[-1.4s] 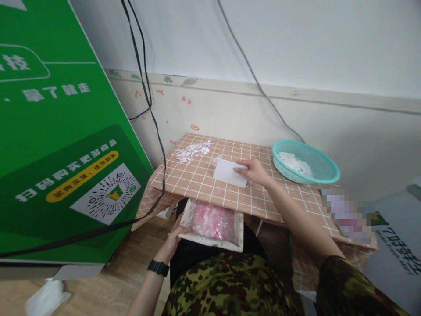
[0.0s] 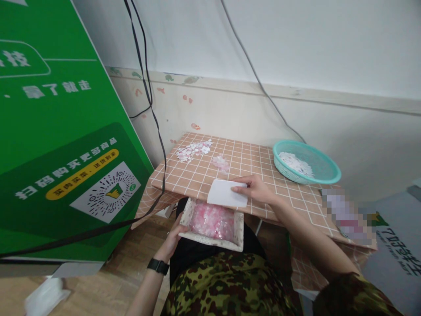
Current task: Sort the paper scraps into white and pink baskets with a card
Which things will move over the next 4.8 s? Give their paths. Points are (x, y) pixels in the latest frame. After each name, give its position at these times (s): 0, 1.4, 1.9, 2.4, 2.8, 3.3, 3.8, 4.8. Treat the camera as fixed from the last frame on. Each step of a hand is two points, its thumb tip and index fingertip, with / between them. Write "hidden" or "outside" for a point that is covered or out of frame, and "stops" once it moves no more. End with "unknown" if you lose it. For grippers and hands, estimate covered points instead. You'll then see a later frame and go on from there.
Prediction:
white plastic card: (227, 193) (223, 166) (235, 174) (227, 194) (241, 159) (241, 164) stops
right hand: (236, 186)/(230, 182) (229, 162)/(225, 158) (241, 168)/(238, 165) (234, 185)/(228, 182) (248, 156)/(246, 151) (247, 160)/(245, 155) stops

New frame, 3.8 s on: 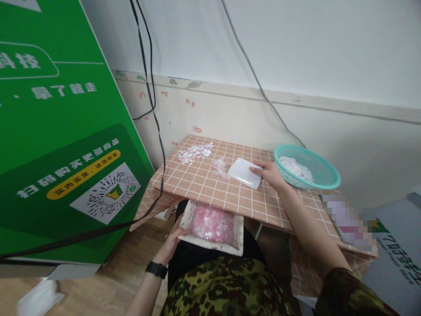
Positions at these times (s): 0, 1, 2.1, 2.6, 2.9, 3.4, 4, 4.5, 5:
white plastic card: (245, 173) (243, 171) (241, 185) (242, 183) (239, 182) (229, 177) (223, 194) (240, 166) (225, 167)
right hand: (253, 167)/(250, 163) (250, 165)/(247, 162) (249, 180)/(245, 177) (249, 178)/(246, 175) (247, 177)/(244, 173) (236, 172)/(233, 170) (229, 187)/(222, 184) (245, 161)/(243, 158) (231, 163)/(228, 160)

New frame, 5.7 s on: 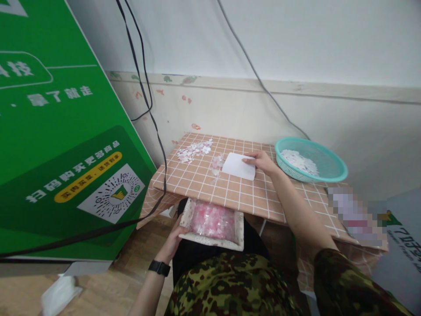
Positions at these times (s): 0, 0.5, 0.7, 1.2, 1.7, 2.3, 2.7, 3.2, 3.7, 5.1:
white plastic card: (239, 167) (225, 174) (226, 171) (222, 177) (226, 160) (223, 169) (231, 161) (229, 164) (233, 159) (233, 186)
lined wicker basket with pink scraps: (212, 225) (203, 225) (203, 226) (207, 225) (210, 228) (210, 228) (211, 228) (211, 228) (211, 228) hidden
small pile of pink scraps: (217, 164) (219, 160) (218, 161) (217, 166) (217, 166) (220, 160) (220, 170) (221, 173) (213, 164) (213, 164)
left hand: (186, 228)/(190, 212) (174, 228)/(179, 222) (174, 226)/(180, 220) (180, 225)/(185, 217) (182, 228)/(187, 216) (182, 229)/(187, 214) (184, 229)/(188, 214) (184, 229)/(189, 213) (184, 229)/(189, 216) unknown
right hand: (243, 162)/(240, 160) (231, 168)/(227, 165) (231, 166)/(227, 163) (227, 174)/(221, 170) (232, 157)/(230, 151) (233, 165)/(228, 162) (237, 158)/(233, 154) (236, 159)/(232, 155) (237, 156)/(234, 151) (240, 180)/(235, 177)

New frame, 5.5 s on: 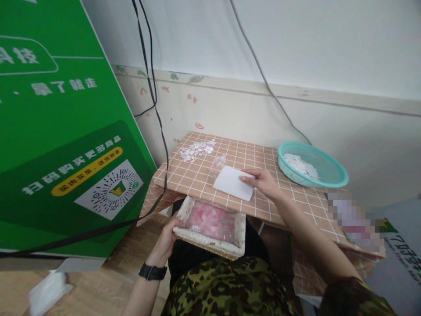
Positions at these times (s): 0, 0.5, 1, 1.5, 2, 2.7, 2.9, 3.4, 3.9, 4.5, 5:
white plastic card: (234, 183) (232, 176) (237, 166) (232, 172) (223, 182) (218, 162) (215, 170) (223, 165) (213, 162) (226, 164) (239, 172)
lined wicker basket with pink scraps: (210, 226) (203, 224) (202, 225) (199, 223) (200, 223) (201, 224) (200, 223) (200, 223) (200, 222) (203, 224) (204, 225)
left hand: (181, 223)/(183, 223) (174, 222)/(177, 223) (174, 223)/(176, 223) (171, 222)/(173, 221) (171, 222)/(172, 223) (171, 224)/(173, 223) (170, 223)/(170, 224) (171, 223)/(171, 223) (172, 223)/(171, 225) (175, 224)/(175, 225) (175, 224)/(175, 224)
right hand: (242, 180)/(237, 176) (238, 172)/(235, 168) (244, 163)/(241, 159) (238, 168)/(236, 166) (231, 177)/(227, 173) (224, 158)/(222, 156) (220, 166)/(217, 163) (230, 162)/(227, 158) (223, 163)/(217, 160) (235, 165)/(231, 159) (245, 169)/(242, 166)

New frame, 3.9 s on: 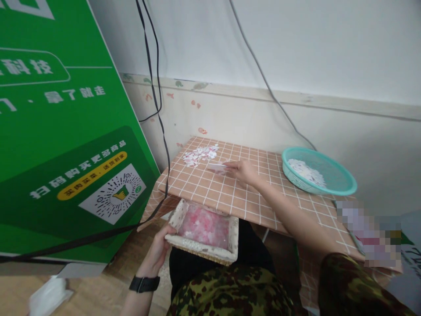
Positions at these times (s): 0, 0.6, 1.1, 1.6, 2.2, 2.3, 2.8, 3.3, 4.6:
white plastic card: (217, 168) (230, 169) (244, 178) (233, 188) (240, 189) (236, 193) (232, 184) (217, 196) (234, 160)
right hand: (227, 169)/(221, 165) (239, 170)/(235, 165) (249, 175)/(247, 171) (242, 182)/(238, 178) (246, 184)/(242, 181) (242, 188)/(238, 185) (238, 179)/(235, 176) (227, 189)/(222, 184) (241, 163)/(237, 158)

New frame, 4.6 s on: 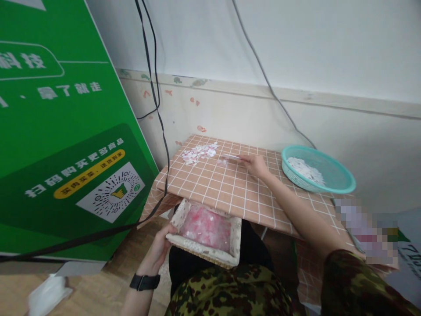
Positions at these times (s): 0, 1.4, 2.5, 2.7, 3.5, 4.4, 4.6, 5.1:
white plastic card: (233, 158) (245, 177) (233, 176) (240, 169) (229, 180) (230, 176) (225, 178) (223, 179)
small pile of pink scraps: (223, 162) (222, 176) (218, 167) (218, 167) hidden hidden hidden hidden
right hand: (240, 161)/(236, 156) (250, 171)/(249, 167) (242, 173)/(239, 168) (247, 164)/(246, 160) (237, 173)/(234, 171) (235, 170)/(232, 168) (233, 170)/(230, 167) (231, 174)/(227, 170)

